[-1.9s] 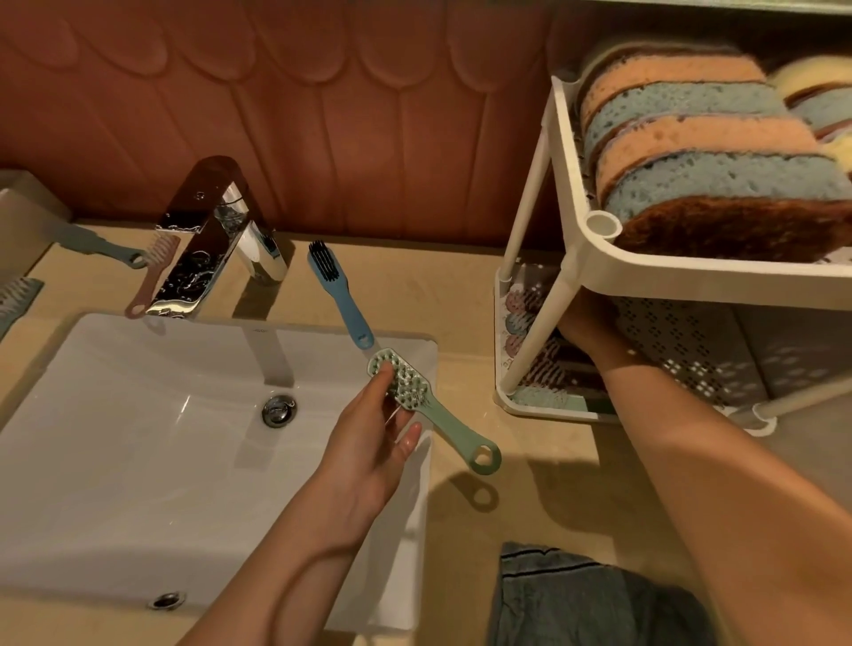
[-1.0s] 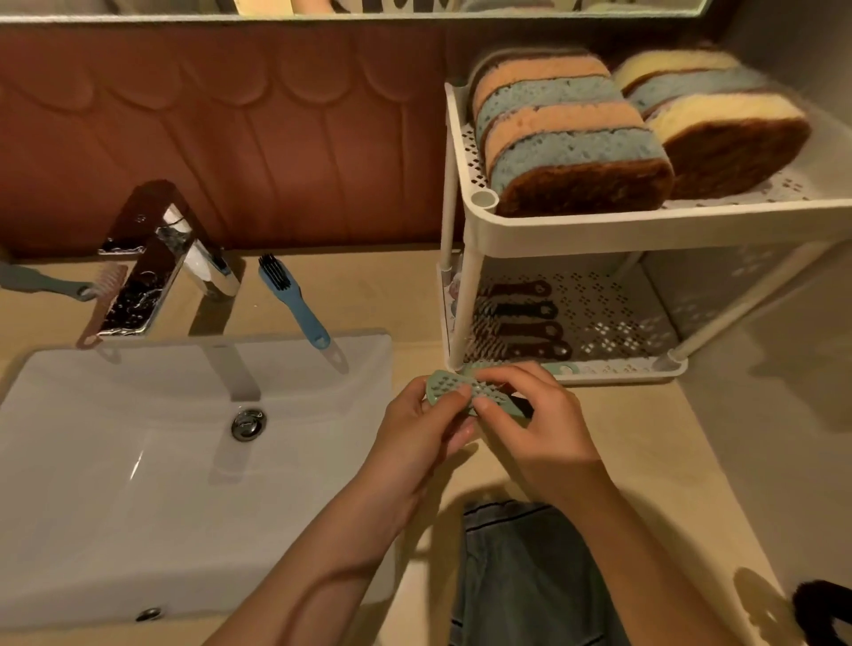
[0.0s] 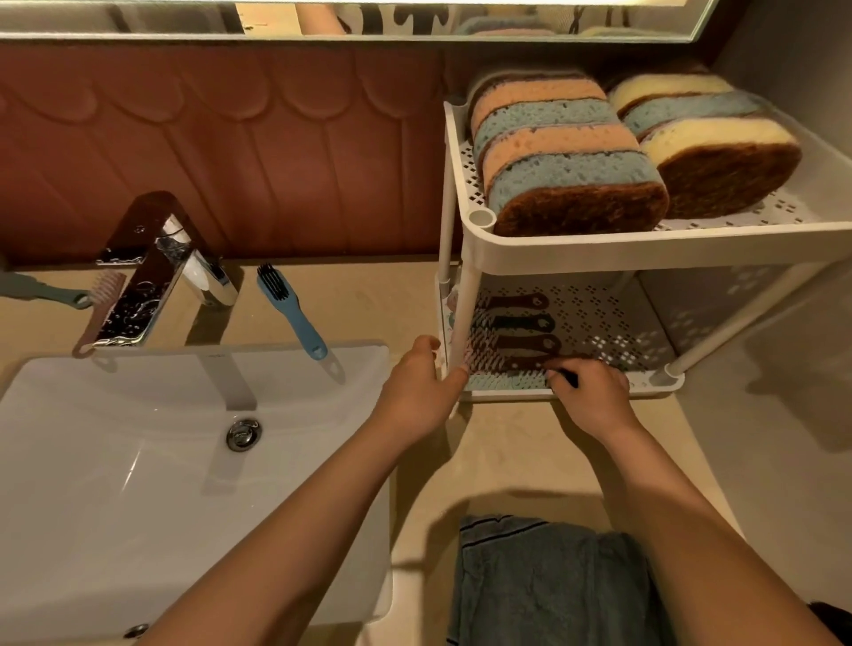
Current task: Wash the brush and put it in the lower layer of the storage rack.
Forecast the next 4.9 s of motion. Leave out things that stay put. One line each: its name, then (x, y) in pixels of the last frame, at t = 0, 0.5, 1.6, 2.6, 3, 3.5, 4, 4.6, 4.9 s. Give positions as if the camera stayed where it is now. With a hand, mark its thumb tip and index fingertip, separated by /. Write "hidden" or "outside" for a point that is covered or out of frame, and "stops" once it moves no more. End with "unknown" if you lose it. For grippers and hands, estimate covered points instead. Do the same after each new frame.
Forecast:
pink scrub brush: (100, 312) (100, 312) (100, 312) (89, 353) (72, 392) (133, 483) (194, 530) (295, 532) (361, 512)
gray-blue scrub brush: outside outside outside outside outside (32, 507) (157, 490) (267, 478) (325, 458)
left hand: (465, 358)/(444, 334) (347, 445)/(354, 444) outside outside outside outside/(13, 536) (106, 525)/(134, 526) (249, 509)/(261, 525) (292, 471)/(328, 493)
right hand: (551, 370)/(545, 364) (411, 421)/(399, 411) (29, 430)/(36, 390) (60, 385)/(83, 376) (60, 433)/(69, 419) (177, 508)/(150, 496) (275, 512)/(230, 507) (295, 528)/(310, 497) (354, 509)/(353, 486)

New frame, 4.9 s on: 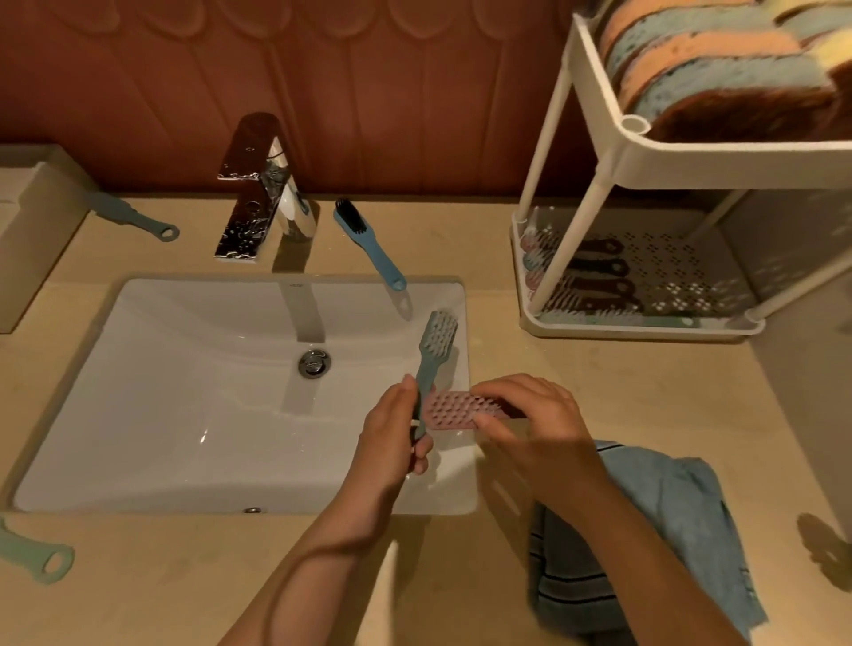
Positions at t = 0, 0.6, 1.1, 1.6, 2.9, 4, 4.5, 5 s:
pink scrub brush: (479, 410) (645, 288) (626, 294) (639, 299) stops
gray-blue scrub brush: (429, 370) (454, 340) (455, 337) (560, 351) (603, 282) hidden hidden hidden
left hand: (410, 374)/(439, 397) (453, 365)/(477, 355) (451, 364)/(471, 349) (526, 383)/(556, 379) (592, 239)/(568, 248) (165, 355)/(190, 353) outside outside
right hand: (472, 408)/(463, 392) (641, 293)/(639, 279) (634, 297)/(625, 281) (575, 329)/(582, 307) (618, 271)/(609, 269) (253, 356)/(236, 361) (126, 299)/(129, 269) (150, 270)/(158, 237)

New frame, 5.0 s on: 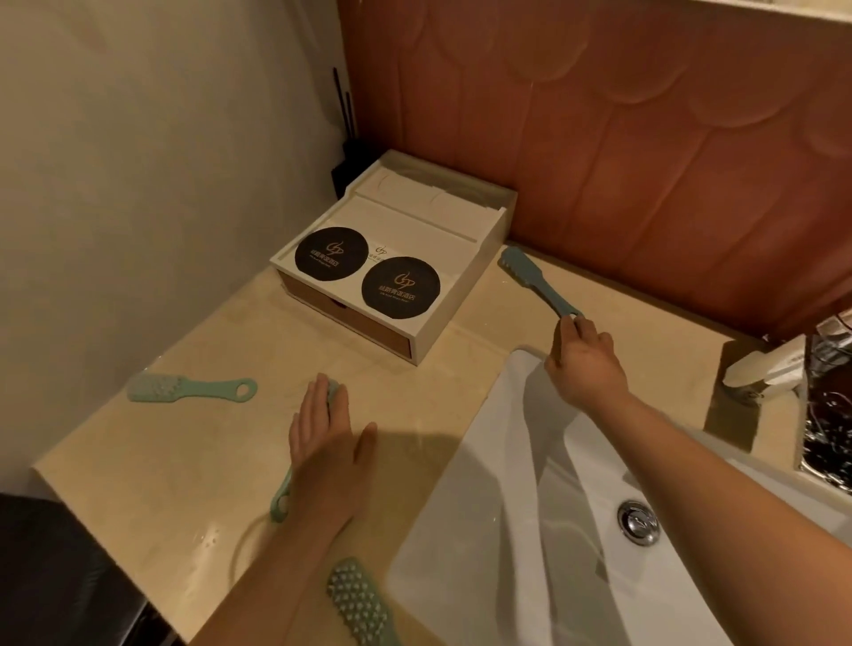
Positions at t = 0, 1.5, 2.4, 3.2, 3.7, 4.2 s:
dark teal scrub brush: (541, 284) (564, 529) (737, 645) outside outside outside
light green scrub brush: (306, 450) (363, 423) (628, 596) outside outside outside
left hand: (370, 414)/(339, 379) (376, 427)/(357, 409) (687, 561)/(676, 554) outside outside outside
right hand: (552, 355)/(566, 320) (603, 601)/(582, 613) outside outside outside outside

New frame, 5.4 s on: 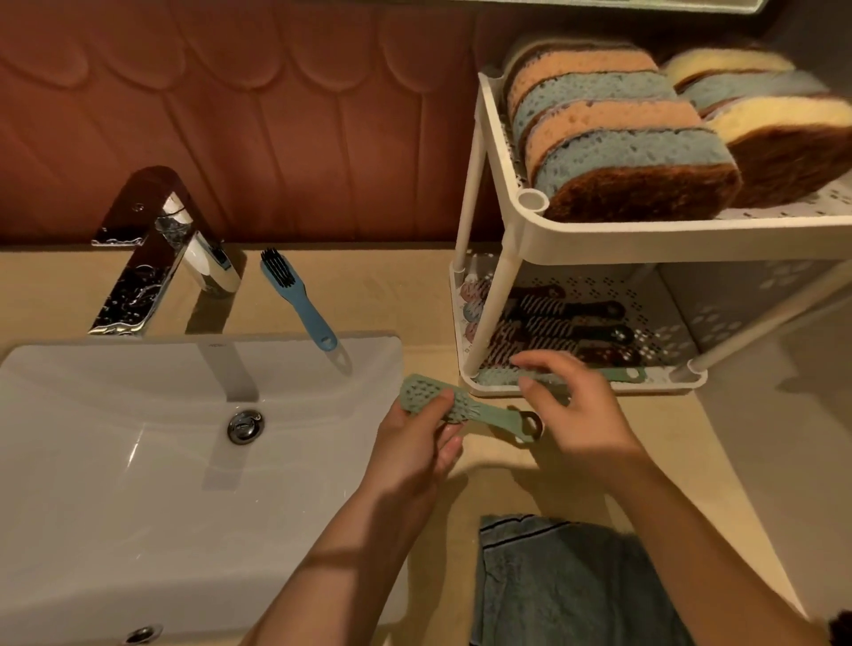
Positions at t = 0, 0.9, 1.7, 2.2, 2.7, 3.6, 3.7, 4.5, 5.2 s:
light green scrub brush: (470, 408) (586, 375) (576, 321) (572, 295) stops
left hand: (452, 389)/(456, 380) (510, 308)/(513, 306) (500, 314)/(489, 301) (505, 310)/(490, 289) (431, 371)/(436, 352) outside outside outside outside
right hand: (517, 376)/(504, 358) (594, 372)/(590, 354) (559, 276)/(568, 266) (563, 335)/(553, 318) (496, 445)/(480, 437) outside outside outside outside

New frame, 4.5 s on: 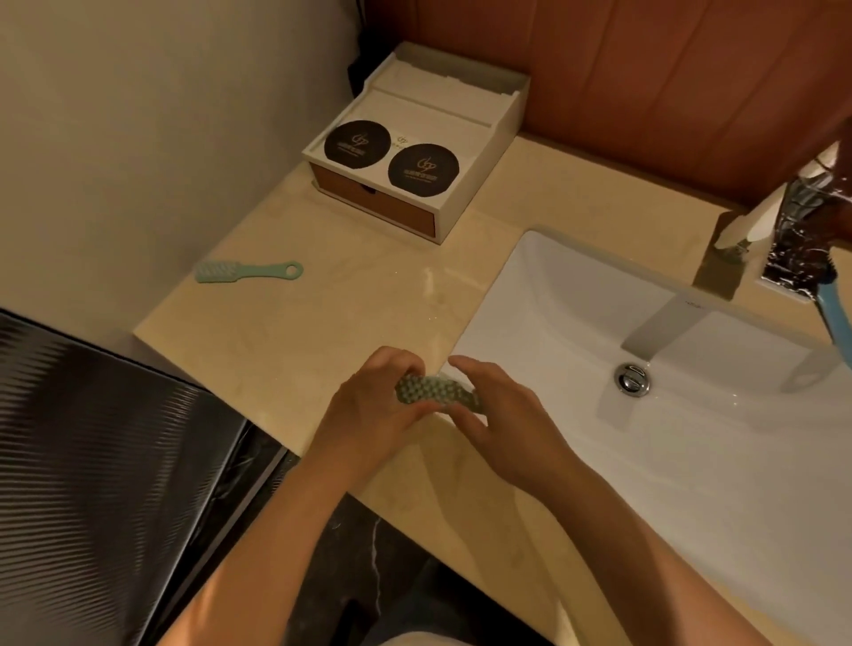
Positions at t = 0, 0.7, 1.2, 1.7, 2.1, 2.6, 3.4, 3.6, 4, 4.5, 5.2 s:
light green scrub brush: (442, 392) (466, 346) (489, 366) (504, 389) (582, 412) (806, 496) outside outside outside outside outside
light green scrub brush: (249, 272) (247, 269) (322, 311) (353, 299) (441, 336) (673, 423) outside outside outside outside outside
left hand: (437, 397)/(424, 371) (285, 280)/(277, 269) (342, 339)/(332, 353) (352, 331)/(329, 324) (444, 354)/(428, 365) (676, 452)/(687, 443) outside outside outside outside outside
right hand: (442, 394)/(443, 351) (472, 340)/(469, 325) (493, 368)/(489, 353) (509, 393)/(501, 381) (588, 423)/(587, 409) (821, 518)/(824, 488) outside outside outside outside outside

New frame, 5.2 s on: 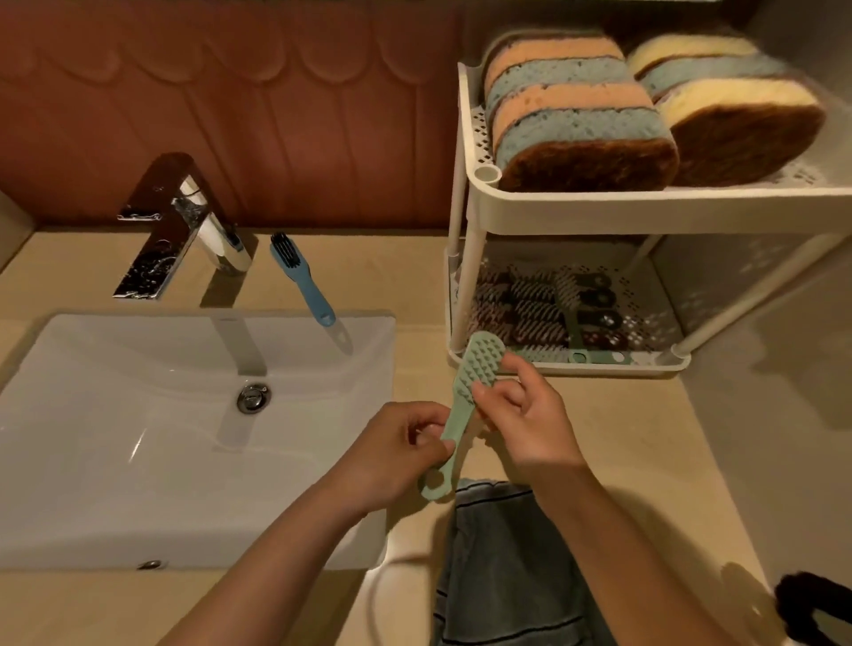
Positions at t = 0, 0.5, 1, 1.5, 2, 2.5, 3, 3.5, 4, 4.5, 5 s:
light green scrub brush: (462, 414) (585, 376) (609, 319) (594, 320) (593, 305) (593, 305) hidden hidden hidden hidden hidden
blue brush with black bristles: (302, 280) (302, 280) (302, 280) (302, 280) (302, 280) (302, 280) (302, 280) (284, 282) (202, 350) (208, 378) (370, 388)
left hand: (455, 440)/(474, 438) (489, 292)/(482, 265) (481, 297)/(468, 291) (481, 296)/(468, 282) (487, 296)/(478, 284) (379, 374)/(383, 385) (208, 366)/(225, 378) (149, 367)/(174, 372) (171, 376)/(204, 387) (194, 414)/(185, 433) (317, 449)/(297, 465)
right hand: (468, 386)/(472, 357) (601, 348)/(615, 321) (624, 285)/(627, 284) (600, 291)/(599, 292) (573, 325)/(566, 321) (419, 372)/(406, 369) (320, 320)/(332, 328) (306, 322)/(294, 328) (212, 403)/(192, 408) (202, 430)/(209, 414) (333, 403)/(368, 379)

